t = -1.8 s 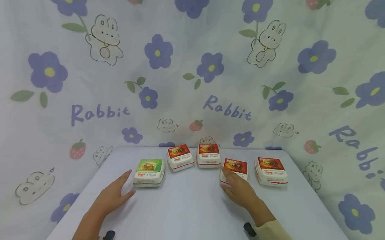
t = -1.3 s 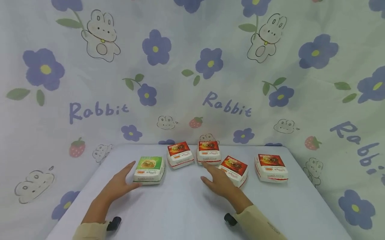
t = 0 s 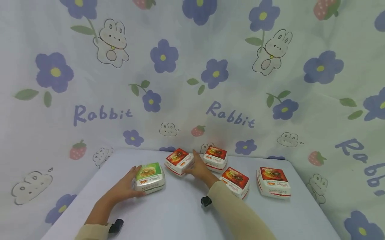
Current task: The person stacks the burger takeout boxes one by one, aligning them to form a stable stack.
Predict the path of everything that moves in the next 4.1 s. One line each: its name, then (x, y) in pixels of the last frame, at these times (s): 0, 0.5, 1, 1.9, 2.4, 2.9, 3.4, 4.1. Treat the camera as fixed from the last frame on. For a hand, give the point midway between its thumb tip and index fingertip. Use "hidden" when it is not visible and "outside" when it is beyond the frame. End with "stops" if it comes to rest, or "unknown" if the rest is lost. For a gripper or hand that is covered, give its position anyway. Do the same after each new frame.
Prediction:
green and white burger box: (150, 178) (150, 178) (150, 179) (151, 173) (155, 170) (160, 168) (164, 166) (175, 167)
red and white burger box: (179, 161) (177, 164) (177, 164) (186, 166) (187, 173) (187, 179) (186, 186) (187, 193)
left hand: (136, 180) (135, 182) (136, 182) (134, 175) (137, 172) (143, 170) (147, 169) (159, 169)
right hand: (181, 161) (177, 161) (175, 166) (184, 169) (186, 174) (186, 180) (186, 187) (188, 194)

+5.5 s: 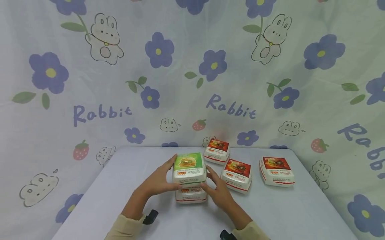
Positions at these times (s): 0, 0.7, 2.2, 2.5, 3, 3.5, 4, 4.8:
right hand: (197, 175) (197, 180) (197, 181) (198, 181) (206, 177) (232, 166) (232, 174) (231, 179)

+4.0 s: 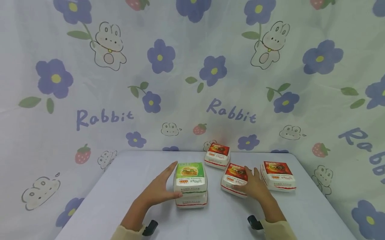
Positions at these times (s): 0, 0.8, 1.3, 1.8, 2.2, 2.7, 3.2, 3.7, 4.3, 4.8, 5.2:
red and white burger box: (236, 179) (235, 179) (235, 177) (235, 173) (233, 171) (230, 162) (222, 158) (211, 158) (197, 161) (195, 162) (193, 163)
right hand: (233, 178) (232, 183) (233, 179) (233, 175) (232, 172) (229, 163) (221, 159) (211, 159) (197, 160) (196, 163) (195, 164)

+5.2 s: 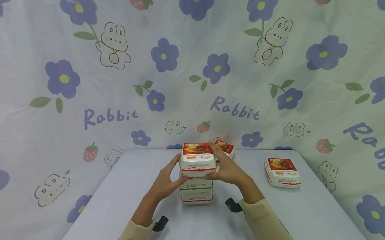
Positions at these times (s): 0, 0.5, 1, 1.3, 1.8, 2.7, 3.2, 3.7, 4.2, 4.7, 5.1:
right hand: (200, 161) (197, 162) (198, 161) (198, 162) (199, 162) (198, 163) (198, 163) (199, 163) (202, 162) (214, 154) (216, 158)

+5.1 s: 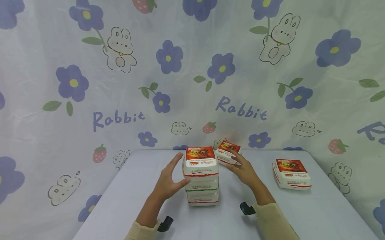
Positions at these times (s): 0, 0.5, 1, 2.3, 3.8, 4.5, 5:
red and white burger box: (228, 153) (228, 152) (227, 152) (229, 152) (234, 143) (230, 132) (223, 133)
left hand: (180, 166) (181, 165) (181, 165) (181, 165) (180, 163) (181, 158) (184, 157)
right hand: (222, 159) (228, 159) (228, 158) (229, 157) (236, 144) (234, 134) (227, 134)

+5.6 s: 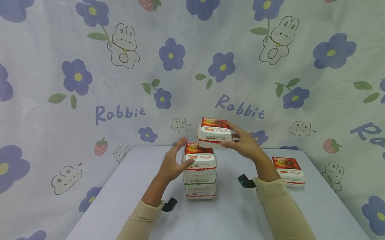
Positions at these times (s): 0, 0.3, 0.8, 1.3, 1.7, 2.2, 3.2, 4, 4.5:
red and white burger box: (215, 131) (211, 133) (205, 137) (203, 138) (201, 139) (199, 139) (199, 141) stops
right hand: (217, 133) (214, 134) (208, 137) (207, 138) (205, 137) (203, 139) (205, 142) stops

